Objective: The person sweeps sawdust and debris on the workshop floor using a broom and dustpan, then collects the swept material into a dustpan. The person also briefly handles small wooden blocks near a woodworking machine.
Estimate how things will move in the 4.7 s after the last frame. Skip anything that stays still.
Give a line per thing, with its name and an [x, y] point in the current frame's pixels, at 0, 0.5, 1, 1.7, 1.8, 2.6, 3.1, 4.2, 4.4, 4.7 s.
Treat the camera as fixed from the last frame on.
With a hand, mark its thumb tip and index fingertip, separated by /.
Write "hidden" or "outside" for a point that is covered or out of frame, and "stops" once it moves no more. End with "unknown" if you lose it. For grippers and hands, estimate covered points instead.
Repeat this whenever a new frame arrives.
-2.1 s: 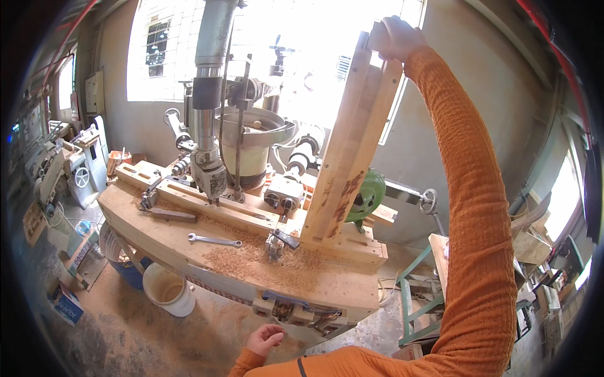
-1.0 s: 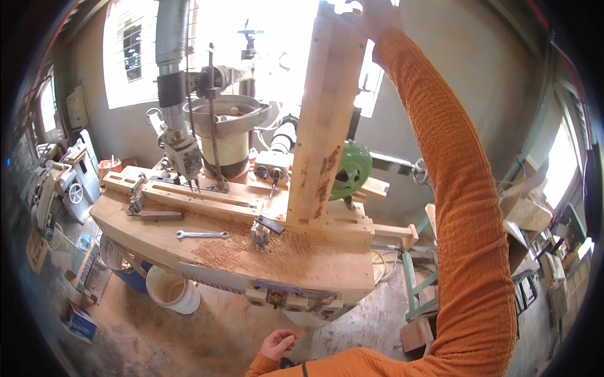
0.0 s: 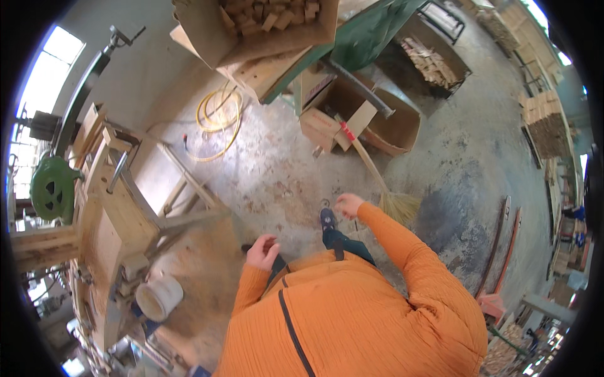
straw broom with red grip: [379, 181] [379, 181] [343, 128] [409, 245] [409, 245] [309, 216] [266, 289] [240, 264] [252, 264] [293, 233]
green dustpan with wooden handle: hidden [276, 297] [276, 297] [276, 297] [276, 297] [276, 297] [275, 300] [275, 297] [277, 304] [277, 319]
left hand: [277, 246]/[274, 238] [298, 301]/[295, 304] [317, 307]/[316, 313] [309, 315]/[310, 314] [308, 320]/[309, 319] [287, 319]/[296, 315] [285, 305]/[290, 306] [290, 301]/[291, 302] [290, 314]/[292, 316] [297, 330]/[300, 331]
right hand: [336, 208]/[336, 205] [354, 148]/[355, 150] [344, 113]/[343, 121] [383, 208]/[382, 210] [384, 211]/[385, 213] [327, 270]/[323, 258] [289, 316]/[273, 304] [257, 294]/[249, 282] [288, 295]/[271, 284] [332, 287]/[318, 271]

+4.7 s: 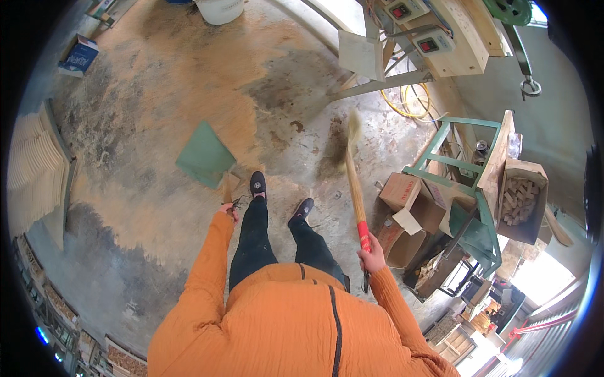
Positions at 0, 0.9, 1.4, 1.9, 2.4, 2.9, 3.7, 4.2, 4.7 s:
straw broom with red grip: [354, 184] [391, 208] [289, 245] [344, 321] [297, 279] [348, 272] [293, 188] [282, 171] [295, 165]
green dustpan with wooden handle: [207, 156] [242, 272] [294, 308] [326, 318] [341, 319] [307, 300] [247, 246] [245, 240] [245, 240]
left hand: [233, 201]/[233, 206] [281, 296]/[283, 297] [323, 323]/[327, 322] [351, 329]/[352, 328] [360, 326]/[363, 325] [332, 314]/[335, 313] [277, 262]/[281, 261] [248, 214]/[240, 216] [244, 179]/[227, 185]
right hand: [359, 251]/[367, 232] [402, 243]/[402, 226] [335, 244]/[333, 242] [376, 306]/[370, 300] [334, 274]/[328, 269] [391, 252]/[380, 248] [367, 223]/[358, 205] [359, 228]/[353, 210] [357, 246]/[359, 228]

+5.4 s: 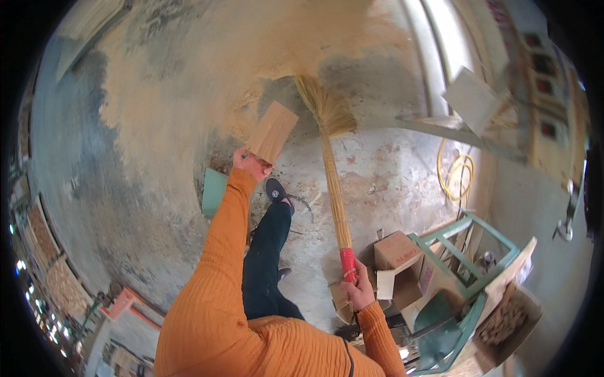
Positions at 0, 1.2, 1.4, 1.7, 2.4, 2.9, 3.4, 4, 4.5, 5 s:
straw broom with red grip: [329, 162] [323, 345] [330, 357] [354, 345] [297, 214] [273, 195] [208, 226] [172, 236] [141, 301] [112, 207]
green dustpan with wooden handle: [213, 192] [213, 192] [213, 192] [213, 192] [213, 192] [223, 193] [183, 228] [224, 320] [211, 309] [197, 303]
left hand: [244, 146]/[265, 141] [342, 361]/[344, 354] [306, 325]/[309, 321] [257, 291]/[251, 279] [240, 234]/[244, 247] [234, 223]/[237, 228] [205, 290]/[211, 294] [219, 347]/[223, 347] [207, 338]/[210, 338] [198, 340]/[202, 341]
right hand: [345, 284]/[355, 261] [295, 357]/[300, 350] [300, 373]/[305, 364] [316, 372]/[323, 367] [318, 325]/[331, 302] [297, 259]/[299, 249] [286, 291]/[287, 287] [210, 255]/[205, 244] [171, 318]/[163, 297] [134, 213]/[135, 210]

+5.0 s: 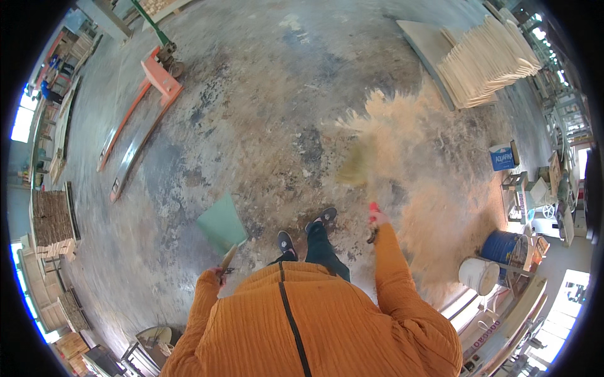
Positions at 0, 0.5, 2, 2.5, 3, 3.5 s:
straw broom with red grip: [364, 179] [373, 155] [406, 82] [460, 111] [421, 29] [471, 96]
green dustpan with wooden handle: [223, 225] [234, 205] [289, 95] [303, 74] [355, 51] [384, 44]
left hand: [224, 264]/[225, 268] [246, 218]/[248, 223] [298, 83]/[296, 87] [334, 57]/[336, 59] [373, 32]/[373, 33] [395, 24]/[391, 24]
right hand: [367, 212]/[369, 212] [380, 202]/[381, 191] [404, 97]/[404, 99] [450, 112]/[450, 113] [426, 45]/[425, 47] [461, 93]/[462, 96]

